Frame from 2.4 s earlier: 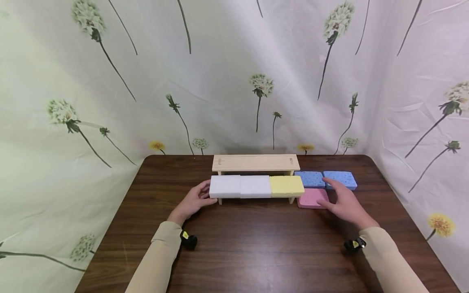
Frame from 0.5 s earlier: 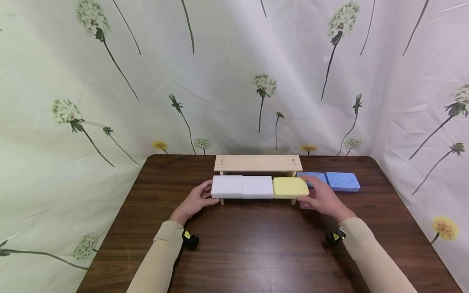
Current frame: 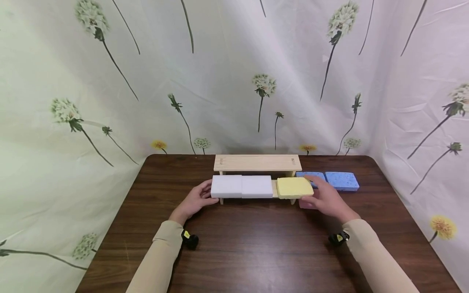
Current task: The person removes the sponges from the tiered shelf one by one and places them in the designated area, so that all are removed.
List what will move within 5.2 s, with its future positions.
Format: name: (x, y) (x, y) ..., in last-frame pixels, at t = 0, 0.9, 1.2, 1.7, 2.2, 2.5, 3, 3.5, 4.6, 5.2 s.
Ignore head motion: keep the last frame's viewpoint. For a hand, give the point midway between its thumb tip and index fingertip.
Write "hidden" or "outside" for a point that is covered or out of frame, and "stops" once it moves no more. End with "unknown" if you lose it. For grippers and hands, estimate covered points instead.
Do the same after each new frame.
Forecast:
yellow sponge: (295, 188) (310, 188) (316, 188) (324, 189) (335, 189) (341, 190) (349, 193) (352, 196) (349, 199) (349, 199)
right hand: (293, 187) (309, 187) (314, 188) (324, 188) (334, 190) (340, 191) (348, 193) (351, 197) (347, 199) (348, 199)

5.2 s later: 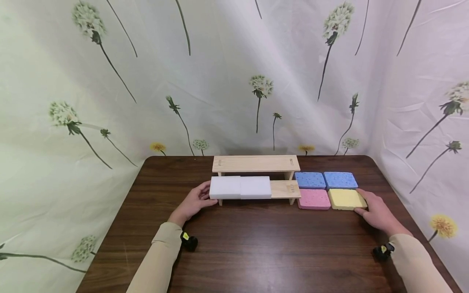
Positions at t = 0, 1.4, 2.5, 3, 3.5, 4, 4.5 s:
right hand: (347, 199) (317, 188) (273, 186) (261, 186) (257, 187) stops

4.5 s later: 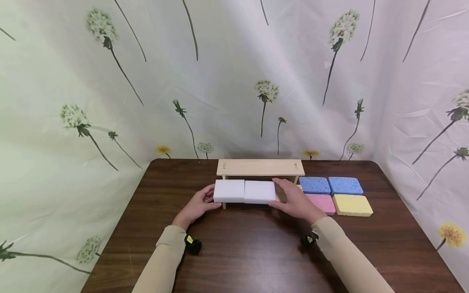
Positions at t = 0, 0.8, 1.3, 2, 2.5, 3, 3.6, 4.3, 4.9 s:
white sponge: (260, 192) (267, 192) (275, 195) (290, 204) (300, 212) (308, 220) (316, 226) (325, 226) (328, 227)
right hand: (261, 190) (268, 191) (277, 196) (290, 204) (299, 211) (307, 219) (315, 224) (323, 224) (327, 225)

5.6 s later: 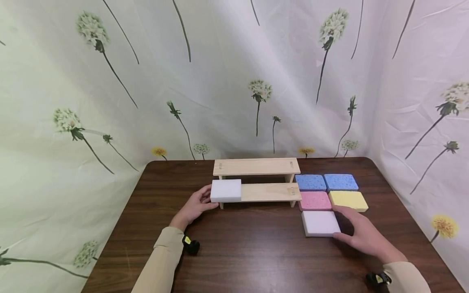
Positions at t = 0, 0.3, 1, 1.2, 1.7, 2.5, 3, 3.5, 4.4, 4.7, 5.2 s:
white sponge: (226, 190) (226, 190) (226, 190) (226, 190) (226, 190) (226, 190) (226, 190) (226, 190) (229, 190) (233, 192) (240, 194)
right hand: (322, 219) (316, 214) (295, 205) (289, 204) (275, 199) (254, 196) (239, 191) (229, 190) (231, 190) (234, 191) (241, 193)

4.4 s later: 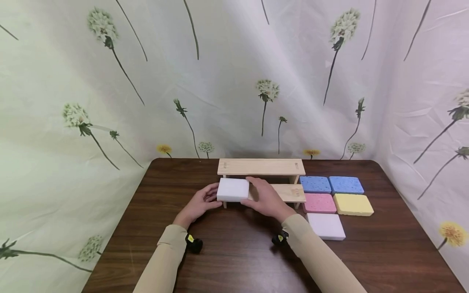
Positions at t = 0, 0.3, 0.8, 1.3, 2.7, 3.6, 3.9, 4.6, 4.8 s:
white sponge: (233, 190) (237, 191) (244, 194) (255, 196) (281, 200) (297, 202) (302, 202) (313, 203) (317, 203)
right hand: (235, 189) (238, 191) (245, 193) (256, 197) (283, 201) (298, 203) (302, 203) (313, 204) (318, 204)

